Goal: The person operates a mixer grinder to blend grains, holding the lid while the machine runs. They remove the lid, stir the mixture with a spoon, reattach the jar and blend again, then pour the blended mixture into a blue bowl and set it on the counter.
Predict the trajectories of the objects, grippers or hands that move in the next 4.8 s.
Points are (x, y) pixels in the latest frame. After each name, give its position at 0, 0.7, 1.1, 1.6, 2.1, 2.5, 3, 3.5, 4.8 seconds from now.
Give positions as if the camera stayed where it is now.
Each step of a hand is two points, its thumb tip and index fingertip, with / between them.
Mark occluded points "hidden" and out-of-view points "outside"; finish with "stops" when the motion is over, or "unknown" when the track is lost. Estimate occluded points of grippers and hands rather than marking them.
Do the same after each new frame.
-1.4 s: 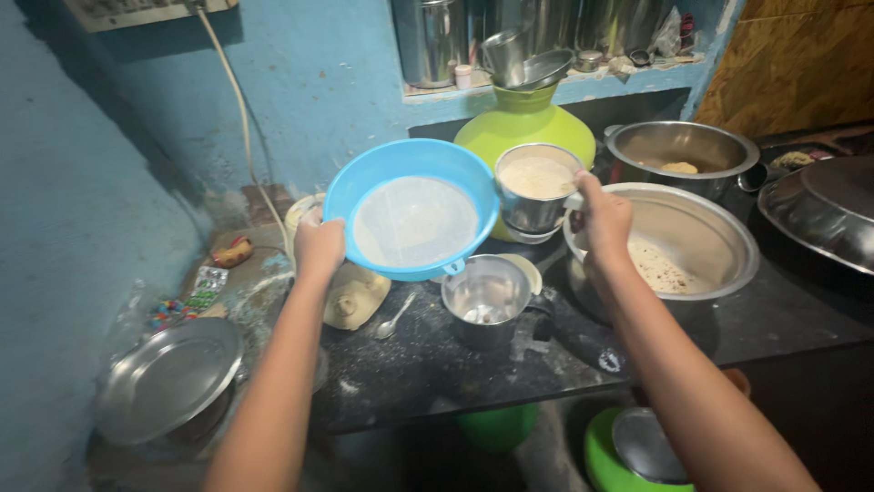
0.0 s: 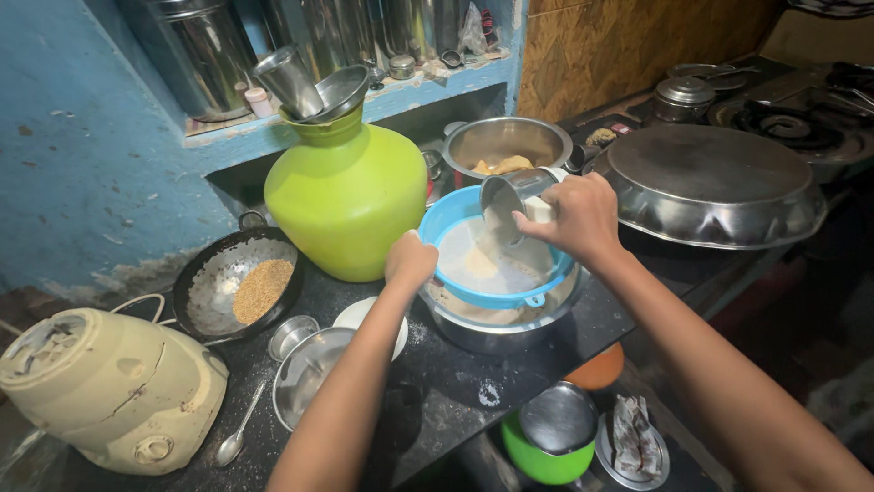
small steel mixer jar with white handle: (520, 201) (512, 188) (498, 183) (501, 182) (487, 190) (485, 193) (545, 172) (611, 237) (523, 157)
right hand: (520, 219)/(546, 210) (512, 227)/(535, 215) (532, 223)/(528, 220) (531, 240)/(533, 220) (510, 223)/(535, 212) (532, 240)/(521, 227) (565, 199)/(585, 207) (632, 253)/(633, 271) (559, 208)/(560, 195)

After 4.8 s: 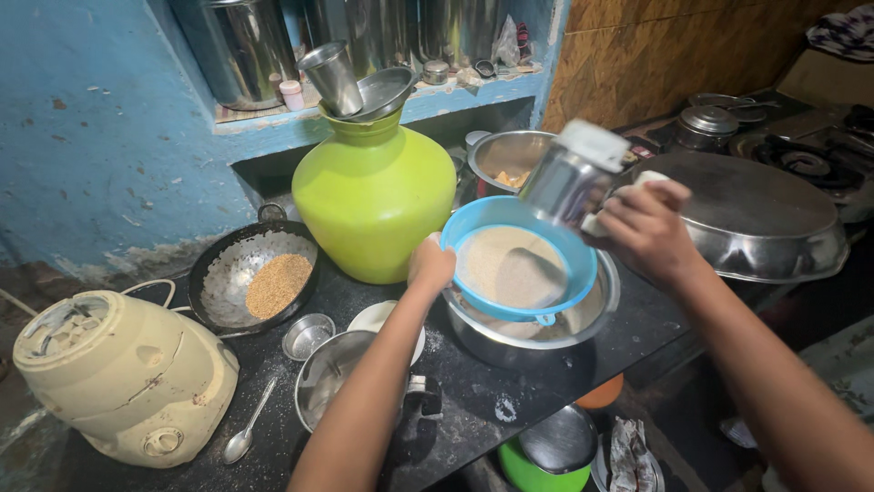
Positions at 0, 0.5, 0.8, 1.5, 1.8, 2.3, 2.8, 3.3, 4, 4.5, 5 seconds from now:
blue plastic sieve: (518, 260) (518, 261) (512, 257) (515, 256) (527, 260) (535, 250) (526, 267) (529, 256) (532, 265) stops
small steel mixer jar with white handle: (572, 175) (634, 186) (643, 251) (626, 257) (648, 253) stops
left hand: (447, 249)/(449, 247) (448, 248)/(449, 244) (443, 247)/(446, 245) (445, 248)/(447, 246) (455, 249)/(454, 246) (433, 226)/(428, 233) (441, 237)/(441, 235) (438, 236)/(439, 232) (443, 246)/(434, 230) (440, 258)/(435, 244) (444, 259)/(437, 247)
right hand: (599, 229)/(602, 216) (631, 218)/(652, 225) (661, 263)/(652, 282) (637, 269)/(643, 287) (594, 250)/(602, 250) (596, 264)/(594, 252) (589, 261)/(585, 250) (587, 257)/(585, 246) (589, 253)/(585, 245) (585, 247)/(583, 244) (586, 245)/(582, 242)

